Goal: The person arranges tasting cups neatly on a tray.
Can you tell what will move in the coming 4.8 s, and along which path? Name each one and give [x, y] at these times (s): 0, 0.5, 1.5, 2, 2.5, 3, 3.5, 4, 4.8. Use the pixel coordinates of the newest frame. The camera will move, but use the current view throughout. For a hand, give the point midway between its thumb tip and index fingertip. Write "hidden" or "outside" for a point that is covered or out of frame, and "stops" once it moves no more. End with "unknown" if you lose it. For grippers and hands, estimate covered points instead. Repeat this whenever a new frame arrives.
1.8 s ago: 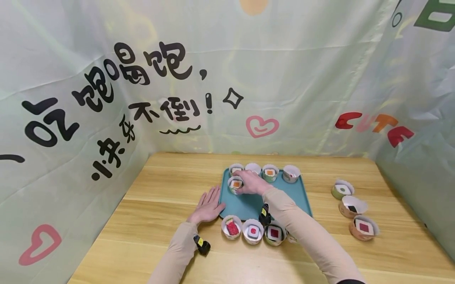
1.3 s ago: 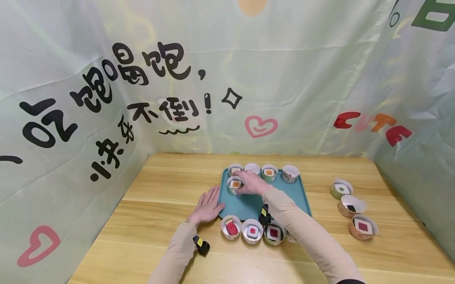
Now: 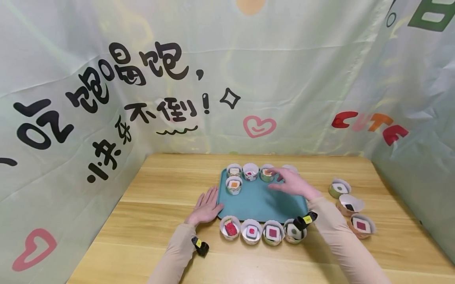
green paper cup with green-centered sushi: [339, 189] hidden hidden hidden [338, 186] [338, 187] [335, 186] [328, 180] [304, 178]
right hand: [271, 180] [299, 174] [330, 183] [334, 187] [338, 190] [340, 191] [337, 188] [328, 182] [304, 177]

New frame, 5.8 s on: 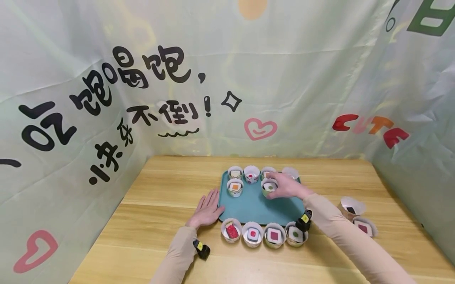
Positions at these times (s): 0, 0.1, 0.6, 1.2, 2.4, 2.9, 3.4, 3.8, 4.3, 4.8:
green paper cup with green-centered sushi: [269, 187] [267, 187] [260, 187] [255, 188] stops
right hand: [269, 187] [268, 187] [261, 186] [259, 191] [256, 192] [257, 192] [257, 192] [256, 193] [258, 193] [261, 189]

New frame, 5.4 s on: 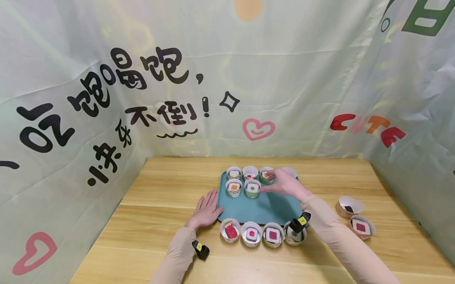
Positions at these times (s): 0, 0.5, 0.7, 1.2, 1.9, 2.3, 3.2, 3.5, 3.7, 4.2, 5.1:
paper cup with black sushi piece: [348, 207] [348, 207] [348, 207] [348, 207] [348, 207] [348, 207] [347, 206] [347, 206] [345, 203] [340, 191] [322, 177]
right hand: [266, 183] [279, 180] [287, 180] [313, 185] [340, 198] [342, 204] [347, 207] [348, 206] [347, 204] [338, 193] [320, 176]

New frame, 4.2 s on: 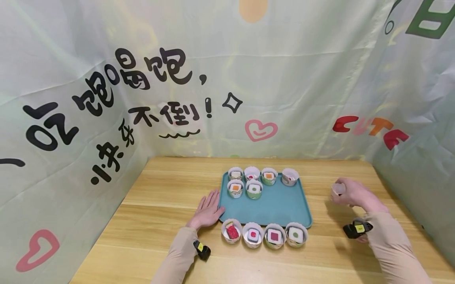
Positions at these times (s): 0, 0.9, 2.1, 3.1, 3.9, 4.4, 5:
paper cup with black sushi piece: [342, 193] [324, 178] [290, 180] [277, 186] [274, 189] stops
right hand: [340, 195] [322, 178] [289, 180] [278, 186] [274, 193] [274, 192] [279, 191]

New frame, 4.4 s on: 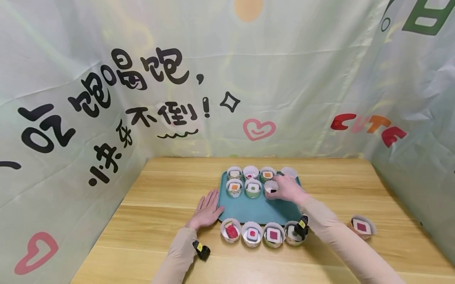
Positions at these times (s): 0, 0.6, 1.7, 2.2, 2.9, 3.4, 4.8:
right hand: [273, 191] [278, 189] [280, 189] [288, 189] [299, 187] [314, 193] [341, 213]

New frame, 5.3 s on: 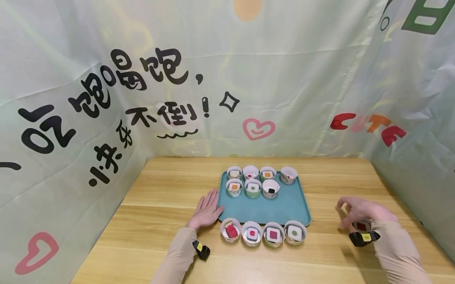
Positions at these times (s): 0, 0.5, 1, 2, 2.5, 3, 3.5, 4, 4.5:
orange paper cup with maroon-centered sushi: [361, 226] [361, 226] [360, 224] [352, 212] [346, 203] [337, 195] [323, 193] [311, 192] [300, 190]
right hand: [345, 218] [355, 225] [359, 227] [351, 216] [343, 205] [332, 197] [321, 194] [308, 192] [298, 191]

